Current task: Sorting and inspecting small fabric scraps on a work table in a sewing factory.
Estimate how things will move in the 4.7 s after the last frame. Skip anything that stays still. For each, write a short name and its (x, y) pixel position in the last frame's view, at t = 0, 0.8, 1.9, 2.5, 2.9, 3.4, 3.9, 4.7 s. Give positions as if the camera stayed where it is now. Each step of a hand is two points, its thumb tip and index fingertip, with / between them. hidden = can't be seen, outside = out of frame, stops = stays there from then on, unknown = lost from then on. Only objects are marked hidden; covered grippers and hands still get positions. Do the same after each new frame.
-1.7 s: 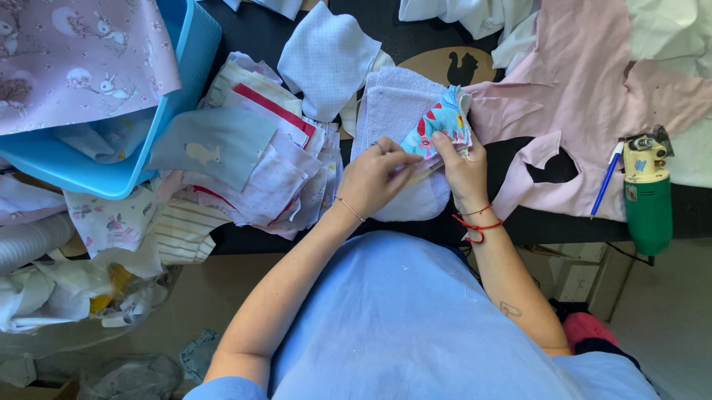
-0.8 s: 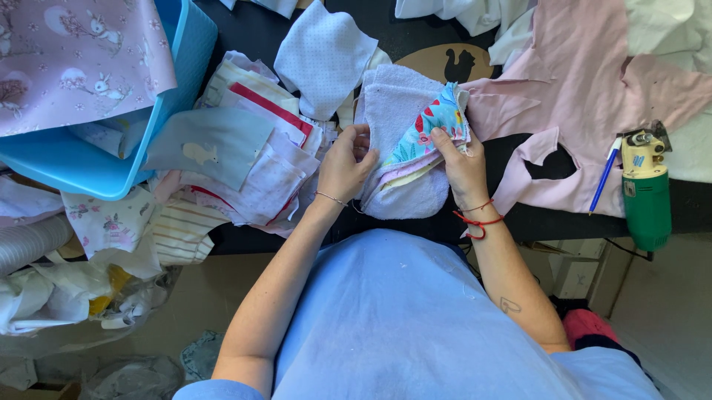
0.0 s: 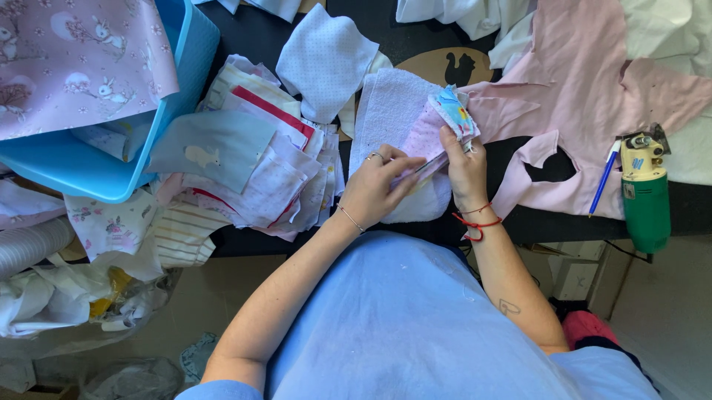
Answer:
stack of printed terry-backed cloths: (409, 136) (412, 148) (426, 145) (412, 147) (412, 146) (409, 147) (409, 135) (429, 150)
left hand: (416, 178)/(423, 161) (379, 151)/(380, 130) (416, 208)/(433, 163) (361, 157)/(368, 142) (393, 174)/(377, 143) (373, 159)/(375, 146) (408, 176)/(380, 144) (381, 154)/(363, 118)
right hand: (441, 128)/(452, 115) (432, 136)/(452, 117) (431, 125)/(449, 110) (449, 121)/(451, 109) (424, 147)/(438, 124) (443, 144)/(434, 128) (399, 172)/(400, 132) (435, 187)/(447, 142)

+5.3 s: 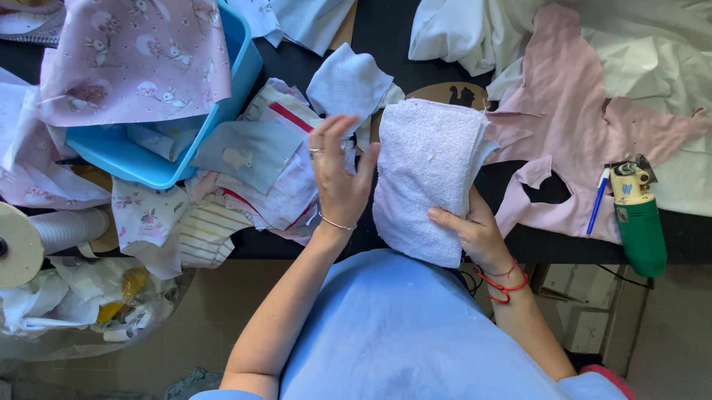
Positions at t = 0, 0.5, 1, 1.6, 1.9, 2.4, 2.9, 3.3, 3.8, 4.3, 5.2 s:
stack of printed terry-backed cloths: (428, 180) (440, 155) (416, 182) (418, 181) (418, 181) (418, 181) (418, 181) (417, 185) (416, 236) stops
rainbow-print cloth with white terry back: hidden hidden (416, 176) (416, 175) (419, 175) (418, 181) (417, 183) (415, 182) (418, 183) (457, 160) (429, 179)
left hand: (377, 141)/(358, 116) (349, 148)/(361, 140) (364, 195)/(354, 173) (355, 224)/(351, 216) (364, 213)/(357, 223) (367, 224)/(359, 231) (423, 200)/(408, 156) (350, 181)/(344, 158) (360, 161)/(356, 160) (381, 187)/(388, 189) (374, 206)/(391, 202)
right hand: (435, 211)/(442, 171) (449, 212)/(447, 225) (489, 204)/(487, 200) (479, 191)/(487, 182) (478, 190)/(486, 179) (481, 198)/(492, 185) (419, 180)/(438, 143) (472, 169)/(479, 146) (473, 155)/(480, 151) (534, 172)/(531, 173) (428, 219)/(424, 185)

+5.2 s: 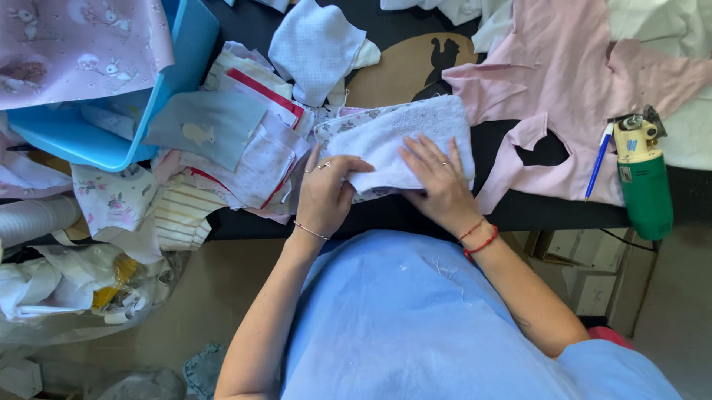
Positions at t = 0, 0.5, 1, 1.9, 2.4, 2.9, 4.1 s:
rainbow-print cloth with white terry back: (403, 144) (366, 277) (366, 171) (411, 174) (405, 179) (412, 173) (407, 182)
left hand: (345, 177)/(361, 172) (305, 294)/(331, 279) (293, 215)/(318, 200) (354, 205)/(344, 195) (358, 204)/(350, 200) (365, 206)/(354, 199) (361, 220)/(366, 218)
right hand: (406, 188)/(398, 151) (427, 237)/(383, 239) (436, 134)/(408, 142) (438, 149)/(423, 131) (436, 127)/(433, 126) (475, 115)/(479, 105) (368, 231)/(366, 231)

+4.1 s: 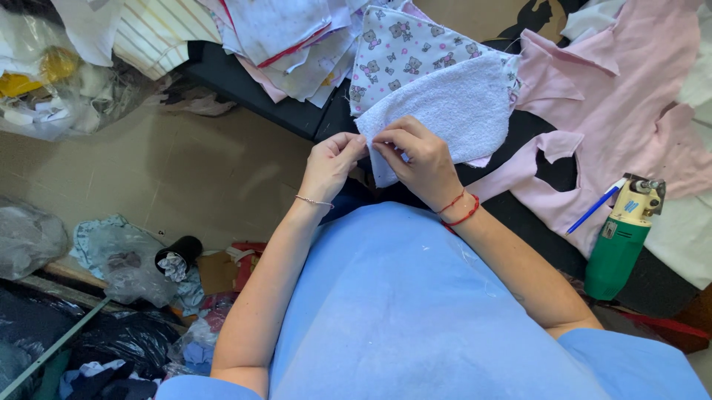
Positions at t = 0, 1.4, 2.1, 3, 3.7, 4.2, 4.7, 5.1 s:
rainbow-print cloth with white terry back: (441, 113) (436, 119) (444, 110) (430, 117) (438, 114) (479, 100) stops
left hand: (366, 135)/(370, 138) (380, 138)/(365, 136) (384, 138)/(369, 134) (376, 161)/(369, 166) (389, 150)/(378, 152) (418, 137)/(435, 121) (462, 164)/(491, 79) (383, 97)/(370, 54)
right hand: (376, 140)/(375, 138) (388, 145)/(387, 145) (396, 148)/(395, 150) (385, 177)/(384, 177) (443, 145)/(447, 142) (501, 92)/(514, 76) (493, 99)/(506, 88) (525, 93)/(508, 86)

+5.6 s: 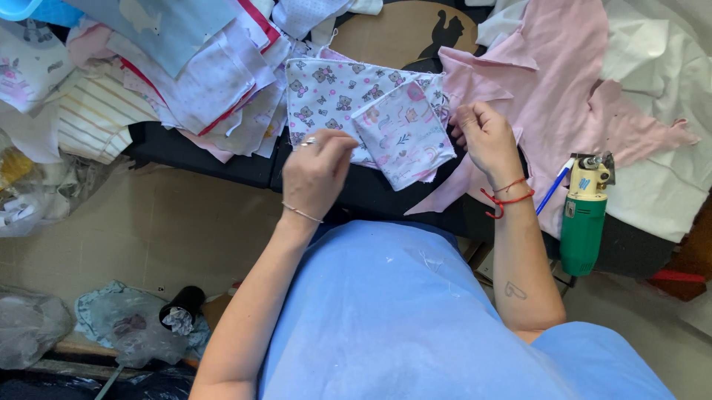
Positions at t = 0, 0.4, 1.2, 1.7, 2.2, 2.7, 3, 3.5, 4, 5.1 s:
stack of printed terry-backed cloths: (343, 102) (343, 102) (343, 102) (343, 102) (345, 113) (367, 117) (370, 121) (374, 119) (369, 107) hidden
rainbow-print cloth with white terry back: (404, 134) (410, 133) (400, 142) (399, 142) (393, 134) (424, 123) (425, 120) (425, 122) (417, 114) hidden
left hand: (350, 145)/(358, 144) (400, 186)/(402, 111) (372, 128)/(358, 96) (411, 168)/(406, 102) (313, 133)/(284, 104) (325, 132)/(306, 120) (350, 146)/(336, 120) (335, 138)/(330, 124) (323, 133)/(329, 109) (243, 75)/(243, 36)
right hand: (461, 111)/(454, 121) (454, 156)/(454, 144) (431, 141)/(442, 116) (408, 152)/(418, 104) (407, 134)/(421, 120) (429, 124)/(443, 111) (428, 132)/(458, 110) (418, 140)/(438, 136) (408, 133)/(430, 116) unknown

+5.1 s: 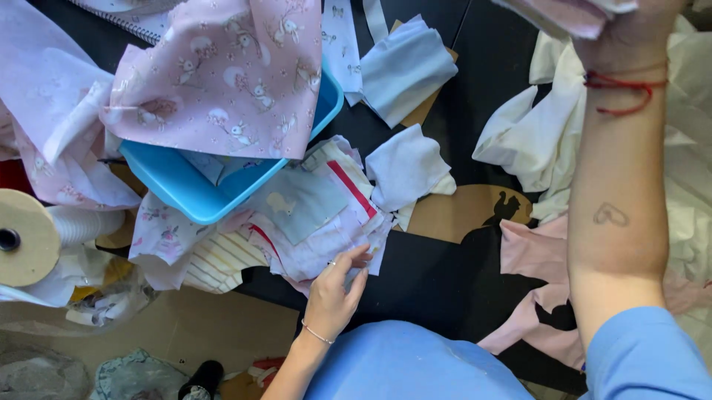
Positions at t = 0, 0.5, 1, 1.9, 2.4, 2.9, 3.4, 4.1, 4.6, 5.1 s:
pale blue dotted fabric scrap: (407, 167) (407, 167) (409, 158) (441, 265) (443, 259) (472, 202) (407, 136) stops
grey-blue scrap with rabbit print: (296, 202) (296, 202) (296, 202) (296, 202) (296, 202) (296, 202) (296, 202) (304, 213) (401, 281) (409, 263)
left hand: (362, 272)/(368, 247) (388, 263)/(393, 259) (419, 158)/(405, 154) (414, 260)/(413, 257) (418, 263)/(415, 241) (385, 246)/(378, 225) (363, 256)/(361, 246) (330, 240)/(329, 236) (363, 267)/(367, 255) (370, 270)/(372, 248)

